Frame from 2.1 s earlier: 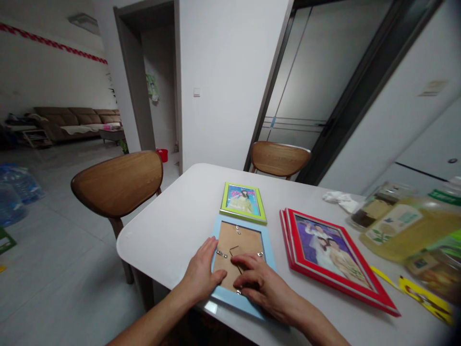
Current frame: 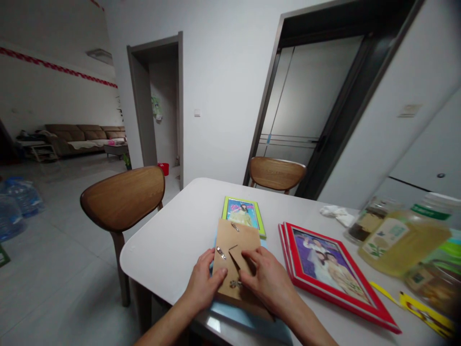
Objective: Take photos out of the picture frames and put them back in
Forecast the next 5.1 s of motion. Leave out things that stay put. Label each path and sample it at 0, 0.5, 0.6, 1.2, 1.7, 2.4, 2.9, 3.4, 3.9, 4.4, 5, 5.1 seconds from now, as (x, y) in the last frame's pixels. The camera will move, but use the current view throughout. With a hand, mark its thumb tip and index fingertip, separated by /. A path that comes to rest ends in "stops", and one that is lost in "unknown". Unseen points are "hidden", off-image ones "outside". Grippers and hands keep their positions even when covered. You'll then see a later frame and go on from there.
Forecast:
light blue picture frame: (246, 303) (242, 277) (243, 278) (245, 275) (247, 277) (240, 271) stops
larger brown backing board with stand: (238, 264) (186, 253) stops
pink photo of a person in white: hidden (242, 275) (242, 275) (244, 264) (207, 252) (209, 260) (209, 233) (252, 275) (251, 274) (245, 270) stops
left hand: (225, 267)/(222, 252) (172, 249)/(172, 256) (171, 251)/(169, 256) (260, 314)/(257, 267) (192, 257)/(191, 242) (202, 298)/(213, 267) (204, 249)/(208, 237) (231, 304)/(230, 269) (235, 328)/(239, 287) (235, 328)/(239, 308) (214, 312)/(219, 281) (195, 301)/(196, 266)
right hand: (244, 268)/(241, 255) (268, 280)/(271, 265) (271, 282)/(272, 265) (266, 266)/(275, 246) (273, 278)/(276, 263) (242, 267)/(241, 251) (236, 250)/(239, 239) (266, 264)/(269, 249) (267, 262)/(267, 249) (262, 260)/(260, 250) (258, 264)/(258, 263) (252, 262)/(251, 256)

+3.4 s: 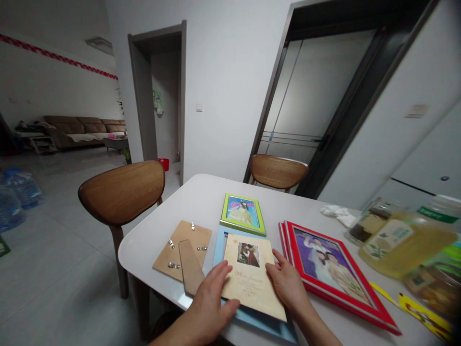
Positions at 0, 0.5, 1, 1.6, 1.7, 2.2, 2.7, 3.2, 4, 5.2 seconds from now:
larger brown backing board with stand: (184, 252) (184, 252) (184, 252) (184, 252) (184, 252) (179, 252) (241, 261) (243, 264) (235, 259) (235, 259)
pink photo of a person in white: (251, 273) (250, 272) (245, 267) (241, 269) (242, 270) (242, 270) hidden hidden hidden hidden
left hand: (229, 302)/(229, 266) (233, 325)/(237, 284) (233, 325)/(237, 305) (212, 309)/(217, 278) (193, 297)/(194, 262) (172, 281)/(173, 257) (238, 298)/(231, 257) (238, 293)/(237, 280) (230, 314)/(226, 292) (230, 316)/(224, 293)
right hand: (266, 262)/(269, 247) (266, 260)/(267, 247) (261, 258)/(260, 247) (258, 262)/(257, 261) (252, 260)/(251, 254) (191, 277)/(186, 257) (263, 284)/(254, 269) (256, 289)/(250, 275) (242, 312)/(231, 289) (232, 263)/(223, 255)

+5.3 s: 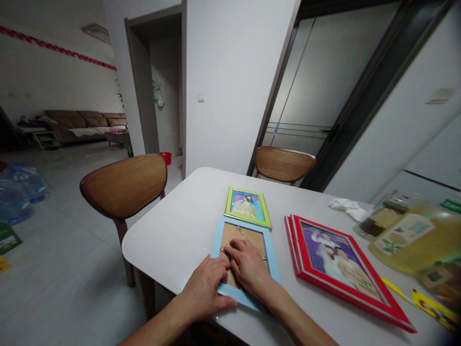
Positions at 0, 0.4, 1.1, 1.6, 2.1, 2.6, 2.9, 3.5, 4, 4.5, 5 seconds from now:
light blue picture frame: (243, 259) (243, 259) (243, 259) (243, 259) (242, 261) (246, 262) (258, 236) (344, 254) (337, 256) stops
larger brown backing board with stand: (243, 253) (243, 253) (243, 253) (243, 253) (241, 263) (248, 267) hidden hidden hidden hidden hidden
lime green picture frame: (248, 206) (248, 206) (248, 206) (248, 206) (248, 206) (248, 206) (248, 206) (248, 206) (248, 206) (248, 210) (239, 266)
blue photo of a woman in a yellow dress: (248, 205) (248, 205) (248, 205) (248, 205) (248, 205) (248, 205) (248, 205) (248, 205) (248, 205) (248, 209) (239, 264)
left hand: (235, 309)/(229, 287) (235, 308)/(229, 287) (235, 310)/(227, 286) (236, 313)/(230, 286) (236, 314)/(231, 282) (233, 307)/(228, 282) (242, 266)/(240, 268) (320, 267)/(305, 238) (307, 254)/(295, 237) (257, 240)/(250, 226) (251, 340)/(248, 300)
right hand: (231, 257)/(223, 251) (229, 254)/(224, 253) (223, 252)/(222, 257) (239, 227)/(241, 231) (239, 226)/(240, 228) (261, 227)/(259, 227) (268, 253)/(255, 251) (379, 255)/(373, 247) (372, 254)/(374, 248) (268, 240)/(266, 226) (272, 260)/(271, 245)

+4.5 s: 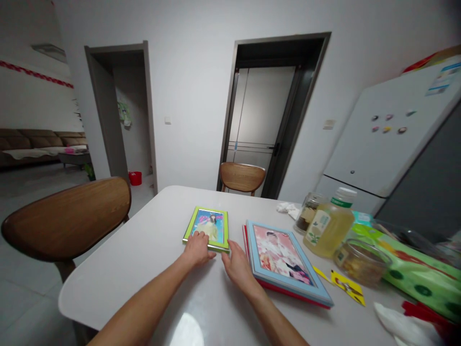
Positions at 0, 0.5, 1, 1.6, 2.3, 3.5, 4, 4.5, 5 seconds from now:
lime green picture frame: (208, 228) (196, 291) (178, 270) (197, 266) stops
smaller brown backing board with stand: hidden hidden (184, 266) (198, 263) (197, 265) (197, 265) (197, 265) (197, 265) (196, 260)
blue photo of a woman in a yellow dress: (208, 227) (198, 288) hidden hidden hidden hidden hidden hidden hidden
left hand: (216, 257)/(211, 244) outside/(205, 327) (180, 292)/(163, 257) (180, 303)/(173, 270) (187, 309)/(189, 291) (185, 308)/(188, 284) (186, 310)/(189, 290) (186, 310)/(189, 287) (188, 303)/(191, 282)
right hand: (224, 255)/(223, 241) (225, 275)/(228, 260) (204, 279)/(205, 257) (204, 309)/(198, 278) (201, 286)/(195, 283) (191, 260)/(191, 260) (196, 247)/(197, 249) (200, 242)/(198, 239) (204, 269)/(203, 258)

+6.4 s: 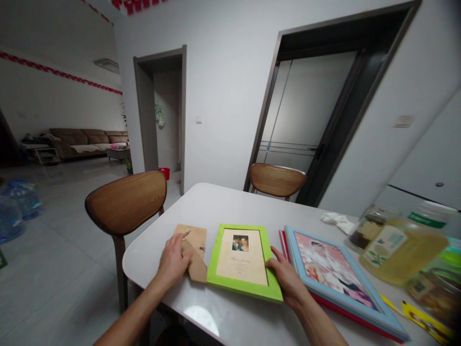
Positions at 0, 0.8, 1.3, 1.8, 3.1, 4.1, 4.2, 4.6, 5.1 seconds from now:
smaller brown backing board with stand: (189, 249) (181, 247) (181, 247) (181, 247) (181, 247) (186, 250) (187, 248) (192, 226) (240, 258)
blue photo of a woman in a yellow dress: (242, 256) (208, 244) (209, 251) (209, 246) (243, 256) (243, 258) (243, 258) (243, 258) hidden
left hand: (191, 253)/(189, 237) (191, 248)/(192, 234) (193, 260)/(192, 246) (201, 272)/(212, 251) (232, 288)/(234, 269) (173, 280)/(172, 255) (171, 280)/(171, 257) (185, 258)/(186, 237) (241, 293)/(233, 260)
right hand: (266, 261)/(268, 246) (264, 265)/(269, 252) (260, 265)/(260, 254) unknown

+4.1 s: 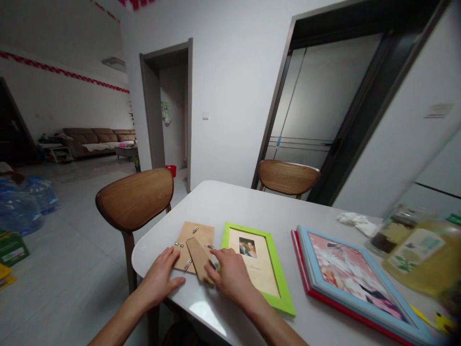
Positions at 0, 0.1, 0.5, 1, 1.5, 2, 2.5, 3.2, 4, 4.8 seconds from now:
lime green picture frame: (252, 263) (252, 263) (252, 263) (252, 263) (252, 263) (252, 263) (252, 263) (252, 263) (246, 253) (250, 250)
smaller brown backing board with stand: (194, 248) (195, 246) (200, 225) (250, 258) (249, 253) (249, 253) (249, 253) (249, 253) (245, 256) (245, 247)
left hand: (181, 277)/(180, 253) (179, 277)/(179, 255) (193, 256)/(194, 235) (251, 294)/(243, 259) (245, 296)/(243, 281) (245, 294)/(243, 281) (242, 296)/(241, 282) (244, 294)/(243, 282) (242, 296)/(243, 282) (238, 283)/(235, 278)
right hand: (213, 264)/(214, 253) (198, 271)/(200, 257) (217, 255)/(211, 239) (269, 279)/(262, 268) (263, 281)/(257, 267) (253, 290)/(244, 280) (270, 258)/(262, 256) (235, 253)/(229, 256) (241, 230)/(243, 233) (288, 253)/(283, 248)

